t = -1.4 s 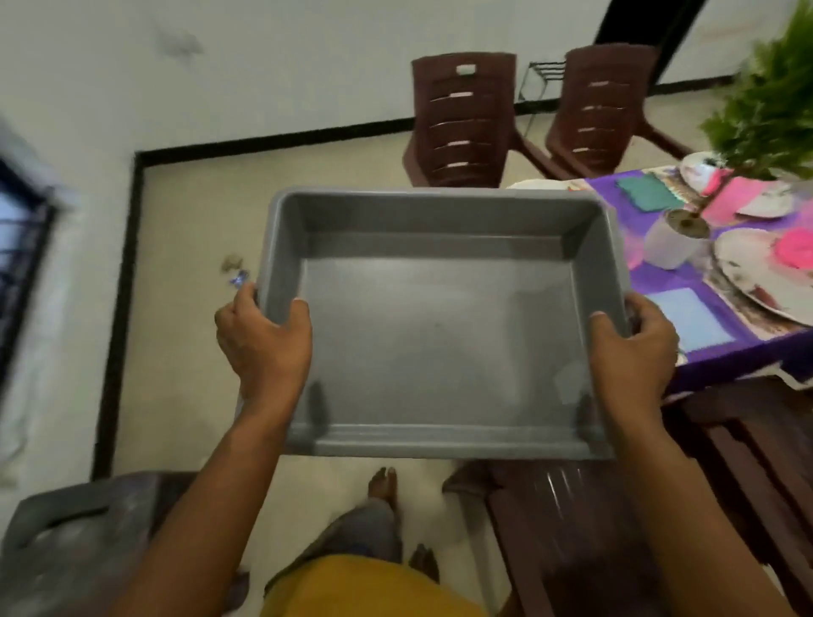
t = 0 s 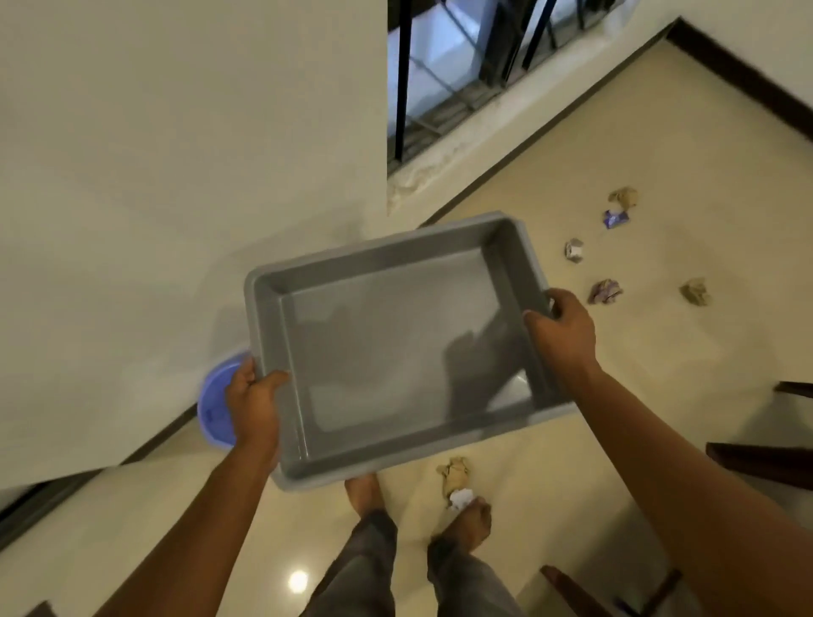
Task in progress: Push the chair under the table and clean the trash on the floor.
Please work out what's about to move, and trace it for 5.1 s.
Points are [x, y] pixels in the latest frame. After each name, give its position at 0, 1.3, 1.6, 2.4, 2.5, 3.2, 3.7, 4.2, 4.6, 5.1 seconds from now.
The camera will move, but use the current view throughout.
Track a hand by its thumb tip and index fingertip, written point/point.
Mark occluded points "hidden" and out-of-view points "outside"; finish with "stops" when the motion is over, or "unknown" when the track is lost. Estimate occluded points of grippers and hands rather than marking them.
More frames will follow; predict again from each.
gray plastic tub: [404, 350] [379, 315] [374, 326] stops
crumpled white paper: [461, 499] [461, 499] [460, 498] [459, 497] [458, 495] [453, 499] [431, 480] [438, 466] [462, 462] [552, 432]
crumpled brown paper: [453, 475] [453, 475] [453, 475] [453, 475] [453, 475] [453, 475] [453, 475] [454, 478] [514, 463] [568, 432]
left hand: [286, 378]/[283, 359] [348, 405]/[345, 388] [437, 476]/[451, 467] [432, 485]/[439, 485] [430, 481]/[436, 483] [457, 479]/[453, 485] [442, 479]/[439, 478] [445, 469]/[446, 467] [478, 465]/[471, 458] [567, 405]/[565, 421]
right hand: [526, 315]/[544, 291] [471, 351]/[473, 333] [479, 461]/[476, 444] [459, 494]/[475, 493] [467, 502]/[476, 489] [458, 506]/[460, 499] [459, 480]/[459, 474] [464, 486]/[463, 469] [517, 476]/[523, 473] [571, 447]/[564, 449]

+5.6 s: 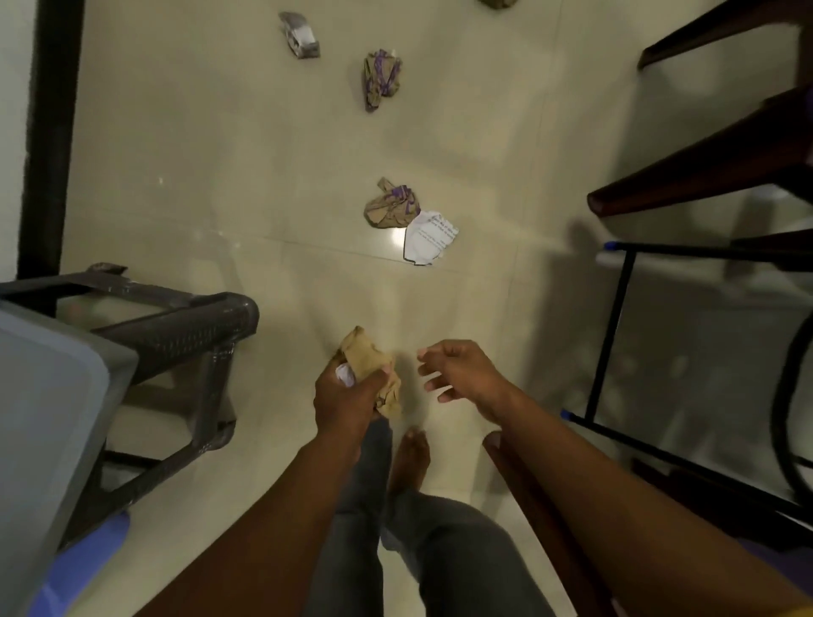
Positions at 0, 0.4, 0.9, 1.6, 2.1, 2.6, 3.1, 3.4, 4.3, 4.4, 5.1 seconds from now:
crumpled white paper: [344, 374] [327, 317] [346, 292] [368, 222] [345, 169] [298, 175] [289, 205] [300, 169] hidden hidden hidden
crumpled brown paper: [370, 365] [351, 314] [363, 288] [390, 217] [354, 147] [310, 149] [298, 182] [309, 145] hidden hidden hidden
white printed paper scrap: [429, 238] [429, 238] [427, 236] [466, 208] [402, 180] [342, 183] [325, 210] [337, 175] [423, 58] [424, 39] [339, 18]
crumpled brown and purple paper: [391, 205] [391, 205] [391, 205] [391, 205] [391, 205] [391, 205] [383, 214] [393, 190] [373, 42] [376, 36] [301, 25]
left hand: [387, 367]/[367, 355] [363, 314]/[347, 307] [378, 288]/[364, 289] [413, 204]/[383, 215] [366, 149]/[377, 158] [340, 174]/[329, 169] [325, 204]/[315, 195] [338, 170]/[328, 156] outside/[377, 9] outside outside/[291, 10]
right hand: [420, 351]/[418, 362] [439, 274]/[446, 278] [431, 237]/[443, 243] [482, 193]/[482, 188] [412, 162]/[416, 156] [385, 157]/[380, 166] [402, 209]/[392, 189] [410, 171]/[403, 172] outside outside outside

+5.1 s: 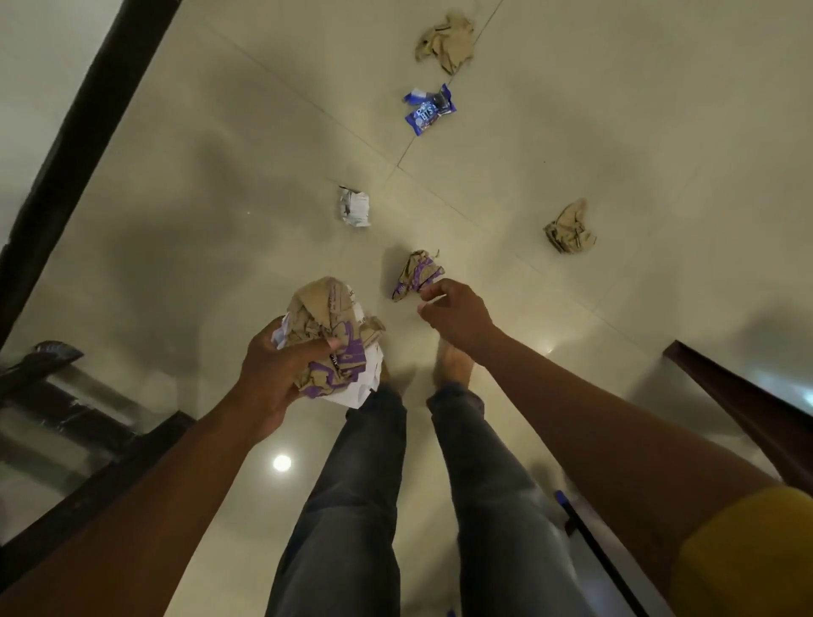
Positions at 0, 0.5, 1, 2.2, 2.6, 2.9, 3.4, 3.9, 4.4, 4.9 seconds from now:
white printed paper scrap: [360, 379] [371, 358] [379, 365] hidden hidden hidden hidden hidden hidden hidden
crumpled brown and purple paper: [327, 337] [335, 336] [335, 342] hidden hidden hidden hidden outside outside outside
crumpled brown and purple paper: [417, 274] [409, 281] [407, 270] outside outside outside outside outside outside outside
right hand: [417, 308]/[421, 301] [424, 286]/[411, 253] [411, 271]/[424, 264] unknown

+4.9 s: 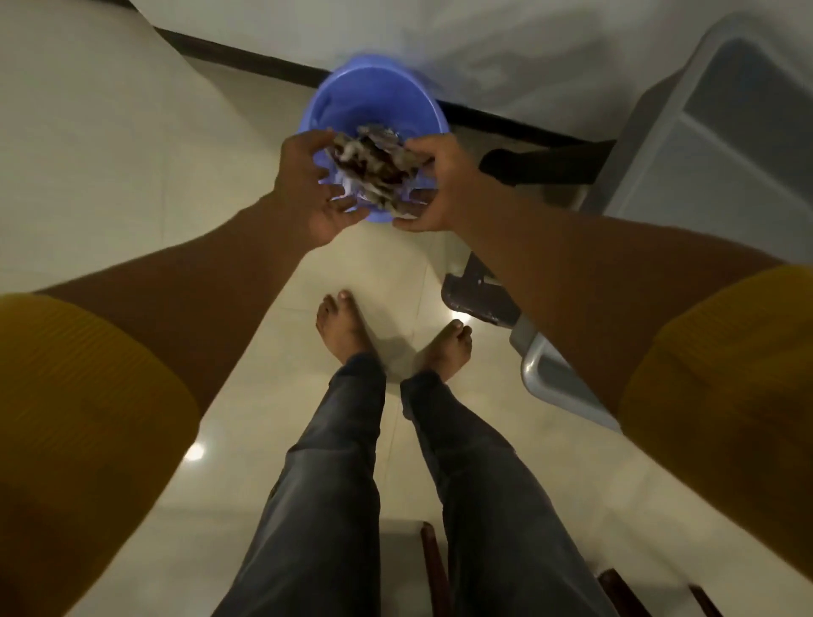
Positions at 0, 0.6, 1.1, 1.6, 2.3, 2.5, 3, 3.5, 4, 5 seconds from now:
left hand: [339, 145]/[362, 162] [405, 171]/[412, 167] unknown
right hand: [404, 155]/[394, 167] [518, 121]/[476, 135] unknown

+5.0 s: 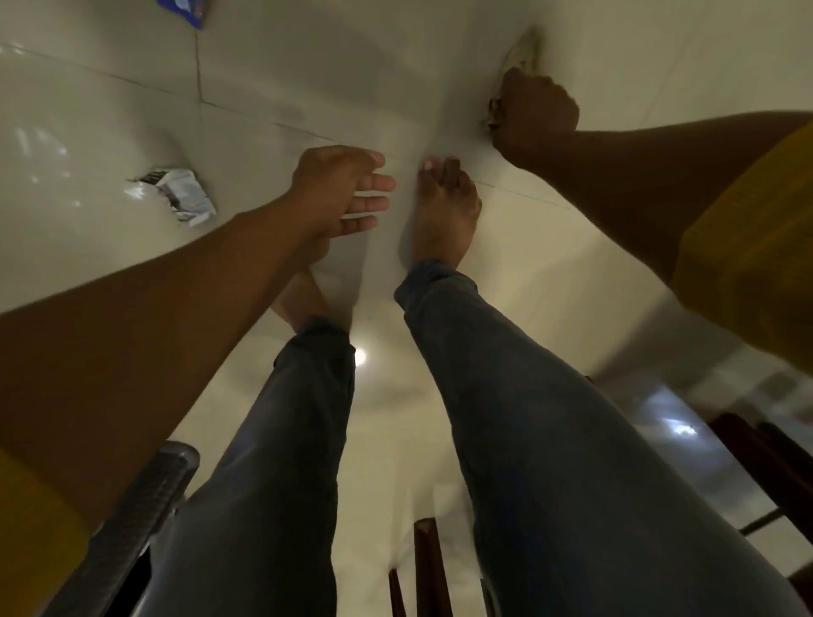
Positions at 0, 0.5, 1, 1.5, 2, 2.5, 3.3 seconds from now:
crumpled brown paper: [514, 79] [357, 113] [180, 261] [150, 298] [98, 279] [71, 203] [128, 188]
silver-white wrapper: [178, 195] [178, 195] [178, 195] [174, 194] [107, 195] [122, 210] [138, 155]
blue snack wrapper: [184, 10] [184, 10] [184, 10] [184, 10] [184, 10] [184, 10] [83, 41]
left hand: [371, 160]/[383, 166] [313, 89]/[340, 129] [157, 213]/[193, 231] [131, 265]/[157, 270] [47, 236]/[105, 234] [68, 155]/[81, 159] [30, 117]/[111, 112]
right hand: [505, 127]/[514, 97] [379, 165]/[377, 147] [182, 197]/[174, 192] [176, 185]/[163, 159] [112, 178]/[88, 153] [112, 164]/[93, 172] [95, 66]/[89, 43]

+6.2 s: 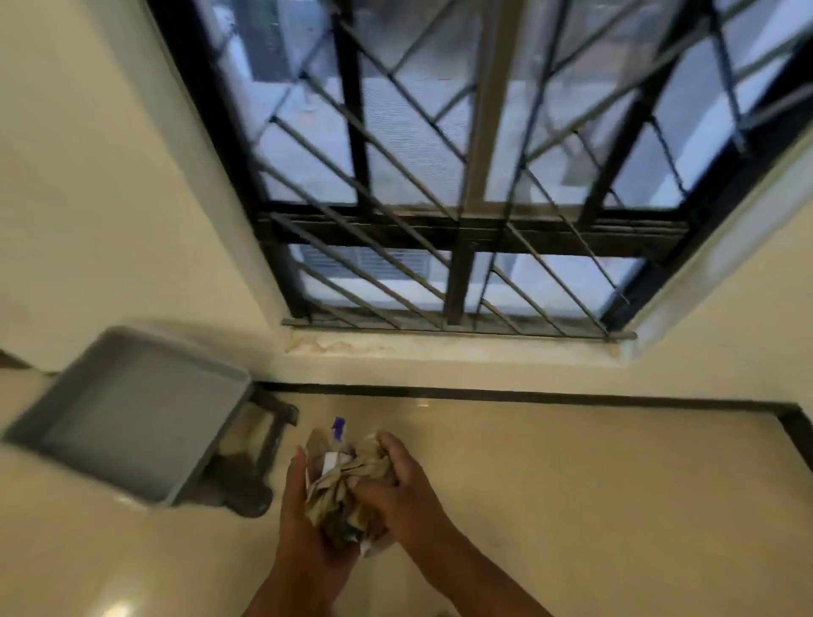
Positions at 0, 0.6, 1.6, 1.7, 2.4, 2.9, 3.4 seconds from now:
crumpled brown paper: [318, 455] outside outside outside outside outside [11, 379]
silver-white wrapper: [332, 462] hidden outside outside outside outside hidden
blue snack wrapper: [339, 430] outside outside outside outside outside outside
crumpled brown paper: [352, 483] outside outside outside outside outside [23, 389]
left hand: [325, 437]/[375, 429] outside outside outside outside outside [16, 370]/[25, 377]
right hand: [341, 480]/[371, 428] outside outside outside outside outside [35, 371]/[36, 379]

